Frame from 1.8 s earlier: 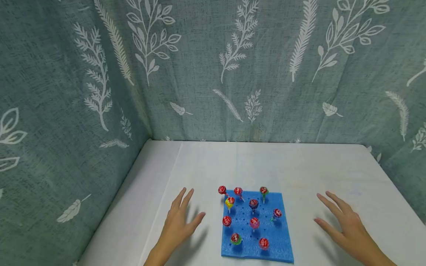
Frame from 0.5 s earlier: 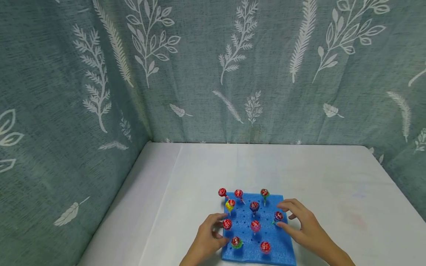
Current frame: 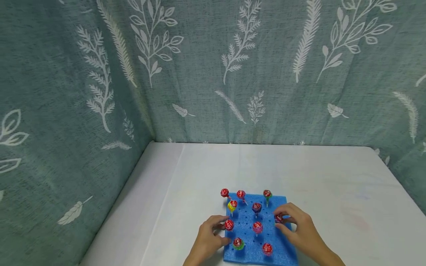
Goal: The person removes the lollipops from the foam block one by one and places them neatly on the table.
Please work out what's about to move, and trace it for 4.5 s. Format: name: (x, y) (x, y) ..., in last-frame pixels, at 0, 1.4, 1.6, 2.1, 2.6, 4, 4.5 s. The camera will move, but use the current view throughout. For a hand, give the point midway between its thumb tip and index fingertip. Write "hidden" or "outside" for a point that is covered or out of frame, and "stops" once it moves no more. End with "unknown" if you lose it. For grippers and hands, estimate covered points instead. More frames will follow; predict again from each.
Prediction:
purple lollipop with green stick: (280, 218) (290, 201) (293, 198) (297, 194) (298, 193) (295, 193) (294, 195)
right hand: (268, 218) (281, 200) (283, 198) (286, 193) (287, 191) (285, 194) (284, 196)

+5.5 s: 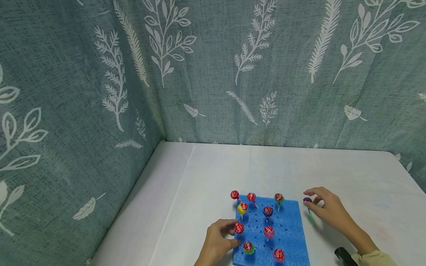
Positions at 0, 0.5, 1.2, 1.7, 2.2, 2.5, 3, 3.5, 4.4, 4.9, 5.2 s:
green lollipop with white stick: (279, 198) (279, 198) (279, 198) (279, 198) (278, 200) (279, 201) (282, 195) (289, 193) (305, 191) (313, 192) (315, 193)
right hand: (297, 197) (290, 197) (279, 198) (271, 199) (268, 200) (269, 201) (273, 196) (280, 192) (295, 190) (302, 191) (305, 192)

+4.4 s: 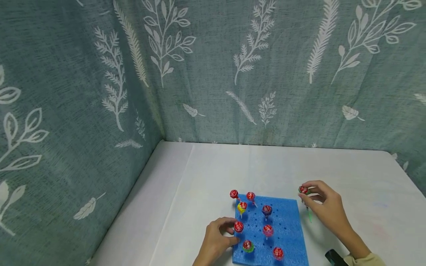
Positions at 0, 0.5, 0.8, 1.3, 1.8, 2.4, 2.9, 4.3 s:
green lollipop with white stick: (304, 190) (311, 191) (313, 192) (318, 195) (321, 199) (318, 200) stops
right hand: (294, 189) (301, 190) (303, 191) (307, 193) (309, 197) (309, 198) (309, 199) (306, 192)

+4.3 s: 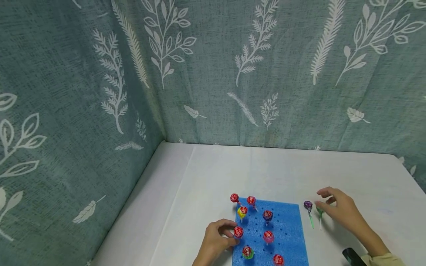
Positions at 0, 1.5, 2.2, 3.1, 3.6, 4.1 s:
right hand: (309, 197) (284, 217) (273, 236) (265, 259) (264, 251) (266, 254)

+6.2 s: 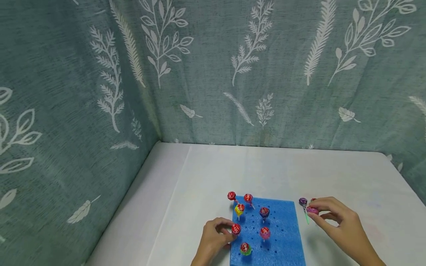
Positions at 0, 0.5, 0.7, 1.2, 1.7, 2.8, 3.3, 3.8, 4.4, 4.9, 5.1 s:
pink lollipop: (312, 211) (321, 206) (323, 205) (327, 203) (329, 203) stops
right hand: (302, 209) (309, 204) (312, 202) (316, 199) (318, 199) (322, 204) (323, 204) (324, 203) (316, 202) (304, 207) (298, 208)

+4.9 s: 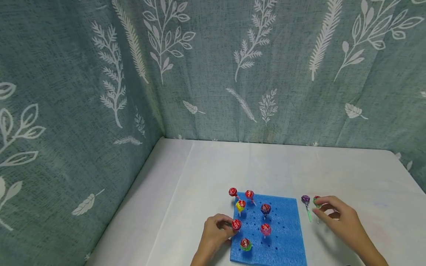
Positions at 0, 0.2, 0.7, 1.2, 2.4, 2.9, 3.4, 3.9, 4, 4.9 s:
pink lollipop: (266, 230) (266, 230) (266, 230) (266, 230) (265, 231) (266, 228) (268, 224) (278, 217) (281, 216) (301, 207)
right hand: (306, 204) (300, 205) (288, 210) (279, 217) (254, 230) (256, 227) (257, 223) (267, 215) (270, 213) (289, 204)

